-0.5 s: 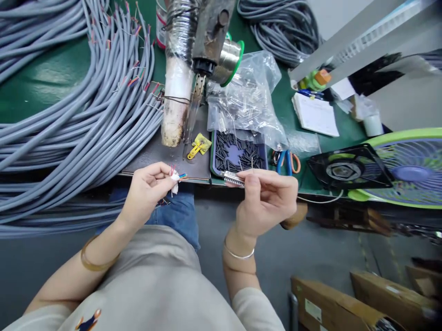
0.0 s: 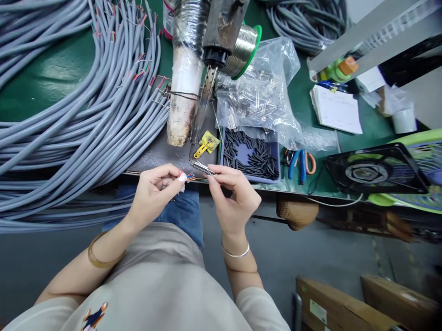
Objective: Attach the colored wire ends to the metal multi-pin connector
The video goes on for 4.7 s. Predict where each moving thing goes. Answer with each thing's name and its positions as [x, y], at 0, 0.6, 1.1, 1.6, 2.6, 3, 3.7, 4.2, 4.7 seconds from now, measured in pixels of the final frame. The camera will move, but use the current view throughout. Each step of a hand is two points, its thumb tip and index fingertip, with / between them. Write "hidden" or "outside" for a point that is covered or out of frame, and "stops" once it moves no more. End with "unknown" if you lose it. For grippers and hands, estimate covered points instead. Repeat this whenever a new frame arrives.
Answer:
gray cable with colored wire ends: [184, 177] [183, 168] [184, 166] [184, 167] [182, 169] [183, 170] [182, 171] [183, 170] [184, 166]
metal multi-pin connector: [202, 168] [195, 165] [197, 164] [195, 164] [192, 165] [191, 164] [191, 165] [192, 165] [193, 161]
left hand: [187, 178]/[185, 185] [185, 168]/[184, 173] [187, 168]/[184, 173] [188, 168]/[184, 173] [184, 168]/[184, 174] [185, 170]/[184, 176] [183, 173]/[182, 178] [183, 173]/[182, 178] [185, 167]/[182, 175]
right hand: [210, 179]/[208, 180] [202, 176]/[204, 185] [203, 175]/[205, 184] [201, 174]/[203, 183] [199, 173]/[198, 180] [200, 174]/[201, 182] [201, 174]/[201, 182] [200, 174]/[200, 182] [199, 172]/[198, 179]

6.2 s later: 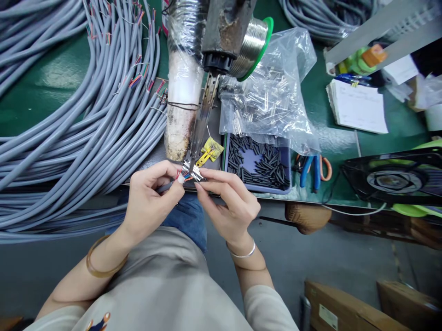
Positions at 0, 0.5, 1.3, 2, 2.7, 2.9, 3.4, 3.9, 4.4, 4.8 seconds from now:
gray cable with colored wire ends: [182, 177] [183, 182] [182, 178] [182, 178] [182, 177] [182, 179] [181, 191] [174, 192] [178, 185] [178, 180]
metal multi-pin connector: [193, 172] [192, 175] [192, 172] [192, 173] [192, 171] [191, 172] [190, 182] [184, 182] [188, 180] [188, 174]
left hand: [184, 179]/[180, 188] [187, 185]/[182, 192] [183, 181]/[181, 187] [185, 181]/[181, 188] [185, 181]/[182, 186] [185, 180]/[180, 186] [186, 195]/[183, 183] [179, 198]/[177, 195] [185, 191]/[181, 192] [184, 184]/[181, 186]
right hand: [199, 185]/[196, 189] [201, 184]/[201, 192] [198, 184]/[198, 190] [198, 184]/[200, 193] [196, 182]/[195, 185] [194, 185]/[194, 191] [201, 186]/[201, 194] [196, 197]/[198, 196] [198, 192]/[195, 195] [197, 189]/[197, 198]

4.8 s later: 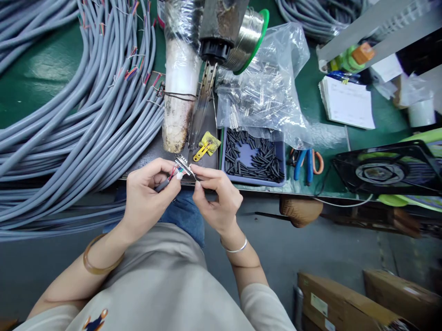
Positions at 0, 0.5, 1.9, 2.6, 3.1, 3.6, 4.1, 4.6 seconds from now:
left hand: [182, 177]/[179, 179] [183, 170]/[184, 175] [182, 171]/[181, 176] [179, 181]/[170, 184] [181, 177]/[176, 178] [181, 172]/[181, 176] stops
right hand: [195, 182]/[195, 191] [195, 176]/[195, 183] [192, 177]/[192, 184] [228, 189]/[239, 181] [194, 178]/[193, 185] [195, 174]/[197, 182] [193, 175]/[195, 184] [193, 178]/[194, 189]

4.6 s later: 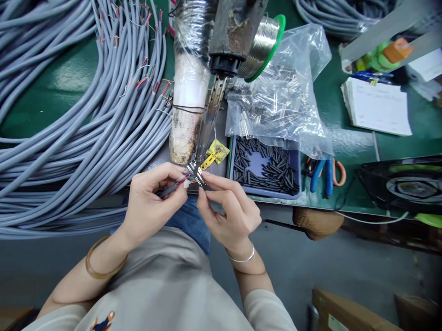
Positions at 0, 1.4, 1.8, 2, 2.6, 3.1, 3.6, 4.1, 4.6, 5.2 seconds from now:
gray cable with colored wire ends: [186, 179] [183, 212] [181, 197] [186, 196] [183, 180] [185, 176] [184, 184] [185, 177] [185, 181] [191, 196]
metal multi-pin connector: [196, 174] [193, 203] [192, 189] [195, 189] [194, 177] [195, 172] [194, 178] [193, 172] [193, 176] [203, 189]
thin solder wire strand: hidden hidden [217, 180] [214, 181] [220, 147] [217, 143] [219, 156] [216, 143] [218, 145] [220, 157]
left hand: [187, 183]/[187, 187] [187, 216]/[188, 218] [189, 204]/[182, 200] [191, 202]/[184, 200] [188, 184]/[184, 185] [188, 180]/[186, 182] [187, 190]/[188, 188] [184, 184]/[187, 185] [184, 186]/[187, 188] [188, 202]/[190, 189]
right hand: [199, 188]/[200, 200] [206, 203]/[207, 205] [210, 207]/[211, 207] [207, 205]/[211, 210] [201, 193]/[201, 203] [201, 189]/[200, 199] [204, 189]/[204, 199] [201, 188]/[200, 196] [199, 190]/[199, 198] [208, 195]/[209, 203]

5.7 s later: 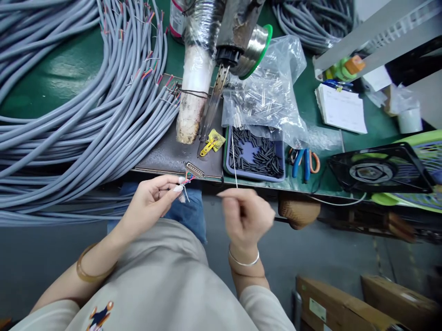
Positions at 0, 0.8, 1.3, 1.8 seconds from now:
gray cable with colored wire ends: [185, 179] [192, 200] [190, 177] [194, 182]
metal multi-pin connector: [194, 170] [203, 194] [199, 169] [205, 176]
small black sleeve tube: hidden [244, 143] [208, 181] [197, 186]
left hand: [189, 188]/[189, 184] [195, 204]/[192, 212] [190, 184]/[188, 184] [191, 188]/[192, 186]

